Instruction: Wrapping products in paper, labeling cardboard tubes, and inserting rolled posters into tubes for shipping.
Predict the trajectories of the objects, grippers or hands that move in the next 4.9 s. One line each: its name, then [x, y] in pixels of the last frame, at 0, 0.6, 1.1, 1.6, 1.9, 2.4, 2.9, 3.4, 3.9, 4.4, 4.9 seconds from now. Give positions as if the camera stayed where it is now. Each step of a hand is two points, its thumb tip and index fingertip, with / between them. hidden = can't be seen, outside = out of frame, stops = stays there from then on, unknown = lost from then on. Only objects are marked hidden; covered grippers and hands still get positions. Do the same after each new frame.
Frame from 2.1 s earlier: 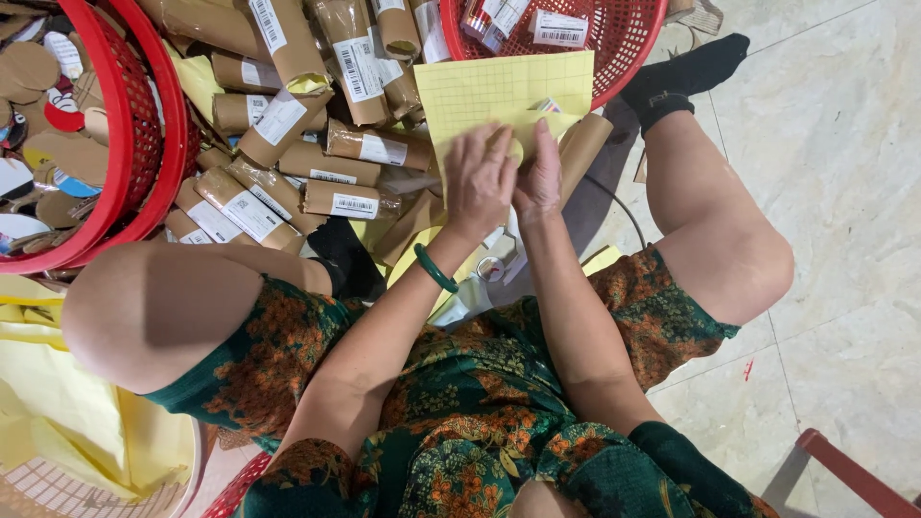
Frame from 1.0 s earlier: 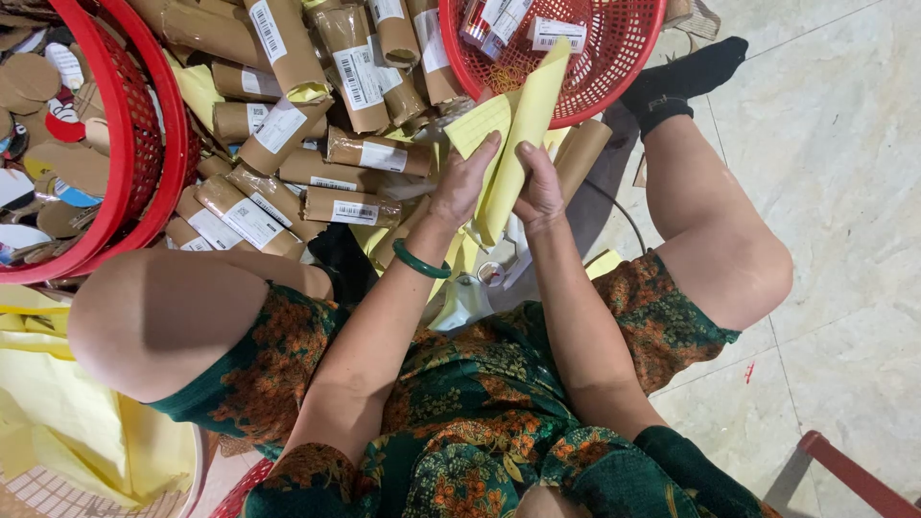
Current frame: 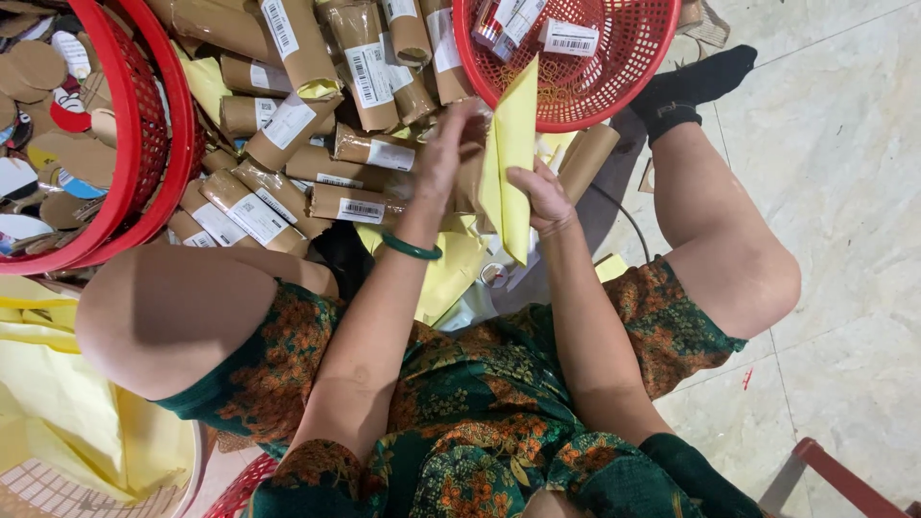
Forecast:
yellow paper sheet: [511, 155] [517, 119] [523, 124] [511, 160] [511, 156] [479, 185] [496, 141] [428, 120] [397, 120] [399, 104] [457, 100]
cardboard tube: hidden hidden [502, 204] [502, 204] [502, 204] [502, 204] [502, 204] [505, 182] [494, 189] [480, 180] [494, 175]
left hand: [464, 109]/[478, 99] [533, 152]/[497, 118] [514, 165]/[498, 135] [484, 162]/[497, 136] [497, 180]/[496, 149] [501, 178]/[503, 157] [471, 136]/[481, 156] [461, 132]/[451, 125] [426, 108]/[416, 106] [432, 95]/[417, 94] [493, 132]/[487, 126]
right hand: [511, 172]/[500, 150] [536, 135]/[524, 123] [551, 129]/[539, 119] [539, 157]/[530, 138] [531, 146]/[528, 139] [509, 164]/[500, 131] [489, 178]/[494, 147] [492, 179]/[521, 147] [484, 208]/[512, 169] [489, 205]/[490, 157] [489, 199]/[498, 148]

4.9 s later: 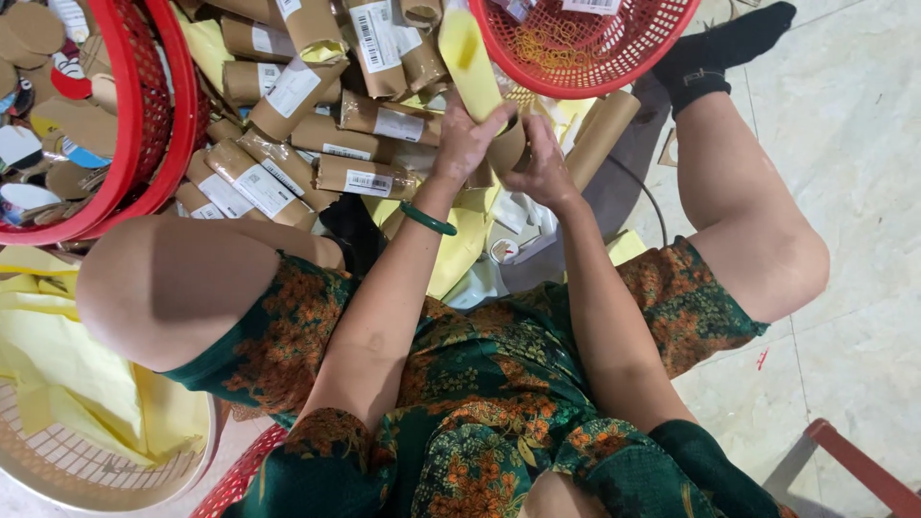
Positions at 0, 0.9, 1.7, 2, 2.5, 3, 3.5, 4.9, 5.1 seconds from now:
yellow paper sheet: [472, 69] [521, 157] [527, 144] [538, 144] hidden hidden hidden hidden hidden
cardboard tube: [508, 150] [527, 161] [533, 151] [542, 152] [510, 150] [516, 155] [534, 165] stops
white barcode label: [590, 4] hidden hidden hidden hidden outside [545, 55] hidden hidden
left hand: [508, 104]/[502, 97] [525, 176]/[525, 120] [517, 139]/[521, 129] [531, 148]/[526, 131] [508, 182]/[484, 149] [503, 154]/[487, 126] [543, 80]/[547, 81] [548, 111]/[552, 98] [542, 108]/[541, 99]
right hand: [502, 175]/[513, 121] [523, 153]/[531, 131] [522, 162]/[532, 136] [541, 154]/[541, 128] [571, 102]/[568, 96] [612, 23]/[620, 13] [581, 107]/[565, 95] [555, 107]/[561, 109] [552, 110]/[559, 110]

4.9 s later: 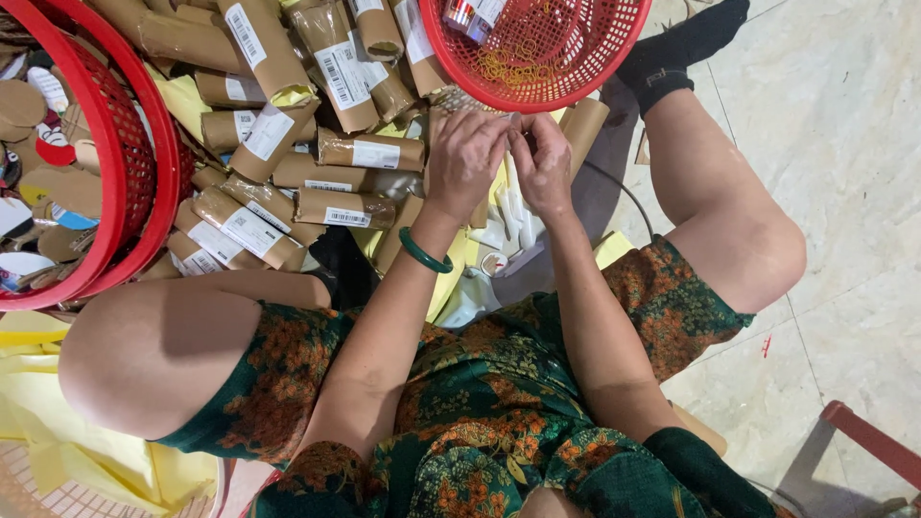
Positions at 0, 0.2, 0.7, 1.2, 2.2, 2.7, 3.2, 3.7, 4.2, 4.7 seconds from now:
cardboard tube: [479, 210] [479, 210] [479, 210] [479, 210] [483, 150] [497, 170] [492, 165] [439, 151] [432, 94] [347, 10]
white barcode label: hidden hidden [485, 139] [472, 134] [501, 169] [503, 169] [488, 164] [436, 151] [427, 112] outside
left hand: [504, 138]/[506, 125] [498, 135]/[496, 126] [447, 131]/[450, 132] [483, 153]/[486, 154] [491, 203]/[475, 160] [499, 204]/[480, 177] [497, 165]/[493, 165] [455, 138]/[448, 136] [473, 140]/[460, 130] [394, 115]/[380, 107]
right hand: [512, 132]/[518, 133] [509, 135]/[516, 134] [562, 145]/[567, 145] [500, 146]/[499, 136] [514, 174]/[515, 162] [505, 167]/[526, 144] [509, 136]/[495, 139] [480, 162]/[473, 156] [483, 154]/[484, 127] [501, 141]/[498, 120]

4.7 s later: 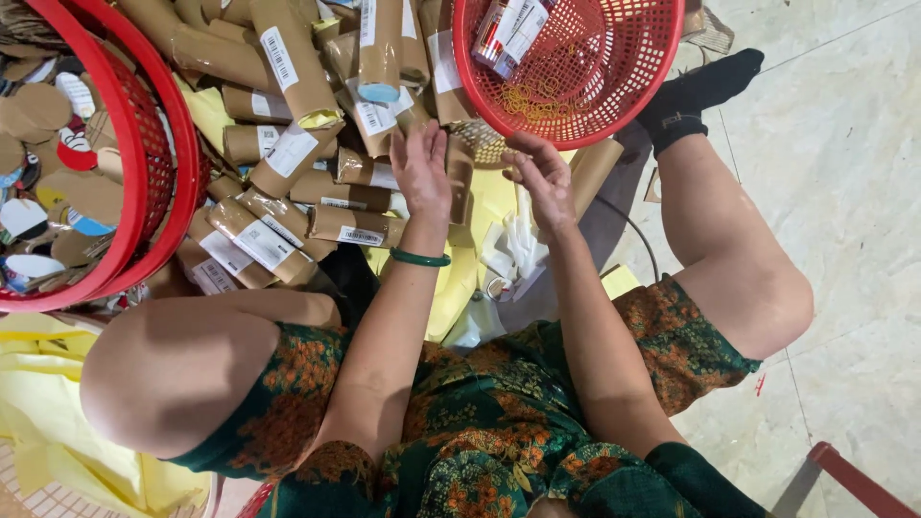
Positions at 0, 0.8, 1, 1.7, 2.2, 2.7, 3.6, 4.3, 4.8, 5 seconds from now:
holographic foil roll: [494, 29] [494, 29] [494, 29] outside [528, 48] [509, 73] [548, 68] [574, 68] [511, 145] [511, 140]
holographic foil roll: [521, 36] [521, 36] [521, 36] [532, 0] [546, 41] [528, 99] [523, 141] [509, 158] [555, 65] [555, 65]
white barcode label: [491, 35] [491, 35] [491, 35] outside [530, 34] [514, 59] [548, 68] [573, 66] [520, 144] [530, 144]
cardboard tube: [458, 180] [478, 164] [479, 170] hidden hidden hidden hidden hidden [503, 194] [503, 194]
left hand: [416, 125]/[402, 117] [478, 210]/[480, 212] [485, 218]/[482, 209] [490, 121]/[493, 95] [495, 121]/[488, 95] [503, 133]/[493, 105] [520, 144]/[531, 144] [513, 174]/[507, 161] [520, 166]/[509, 148] [516, 158]/[510, 147]
right hand: [518, 156]/[516, 137] [549, 134]/[546, 125] [542, 108]/[538, 99] [482, 30]/[565, 6] [544, 75]/[573, 47] [531, 122]/[538, 105] [538, 155]/[542, 140] [585, 116]/[599, 110] [544, 143]/[540, 130] [536, 159]/[540, 144]

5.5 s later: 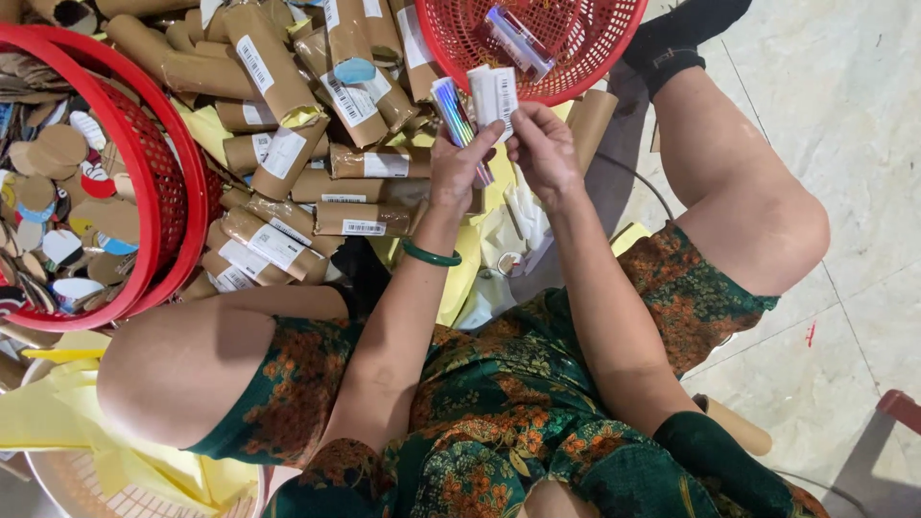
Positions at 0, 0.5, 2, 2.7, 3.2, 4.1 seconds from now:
holographic foil roll: [459, 127] [431, 123] [456, 111] [435, 119] [415, 93] [381, 95]
white barcode label: [494, 98] [465, 100] [455, 87] [491, 109] [472, 103] [476, 98]
left hand: [498, 126]/[489, 114] [467, 113]/[465, 103] [485, 127]/[457, 109] [470, 122]/[455, 108] [454, 109]/[449, 97] [418, 96]/[408, 86]
right hand: [519, 113]/[516, 110] [500, 129]/[501, 134] [494, 130]/[498, 133] [505, 126]/[509, 130] [533, 96]/[526, 98] [527, 114]/[534, 118]

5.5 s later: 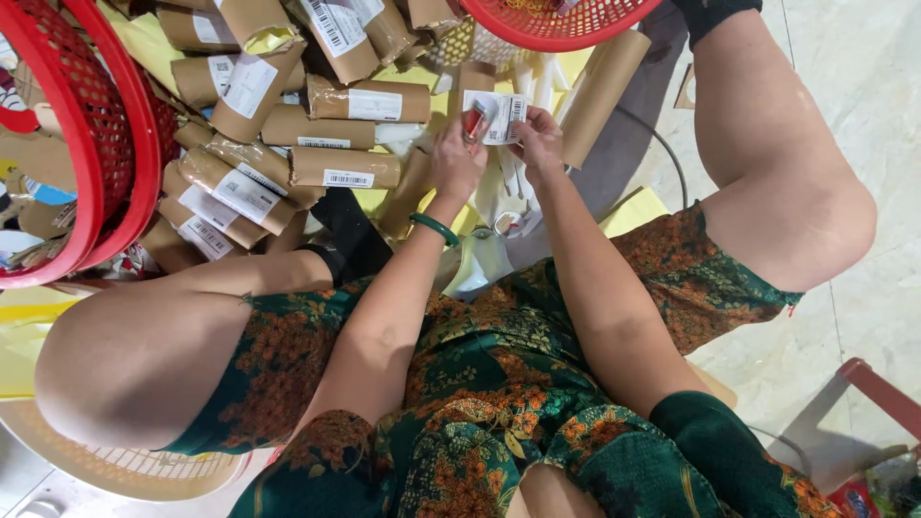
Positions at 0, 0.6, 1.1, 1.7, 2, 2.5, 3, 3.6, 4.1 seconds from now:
holographic foil roll: [472, 124] [473, 132] [472, 149] [429, 118] [427, 123] [469, 120] [488, 114] [501, 86] [559, 72]
white barcode label: [495, 118] [503, 120] [500, 121] [484, 89] [484, 89] hidden hidden hidden hidden
cardboard tube: [475, 89] [475, 89] [507, 122] [496, 97] [496, 97] hidden hidden hidden hidden
yellow paper sheet: [452, 248] [452, 248] [452, 248] [452, 248] [453, 215] [464, 154] [462, 129] [436, 135] [437, 160]
left hand: [478, 144]/[464, 116] [492, 159]/[468, 139] [495, 145]/[492, 140] [454, 122]/[434, 109] [455, 124]/[433, 112] [472, 107]/[474, 108] [487, 107]/[490, 97] [486, 120]/[489, 96] [541, 135]/[515, 103]
right hand: [515, 122]/[518, 111] [512, 123]/[521, 110] [512, 106]/[507, 98] [496, 124]/[516, 107] [488, 178]/[498, 175] [544, 85]/[547, 68] [520, 94]/[504, 93] [508, 91]/[500, 81] [588, 57]/[573, 43]

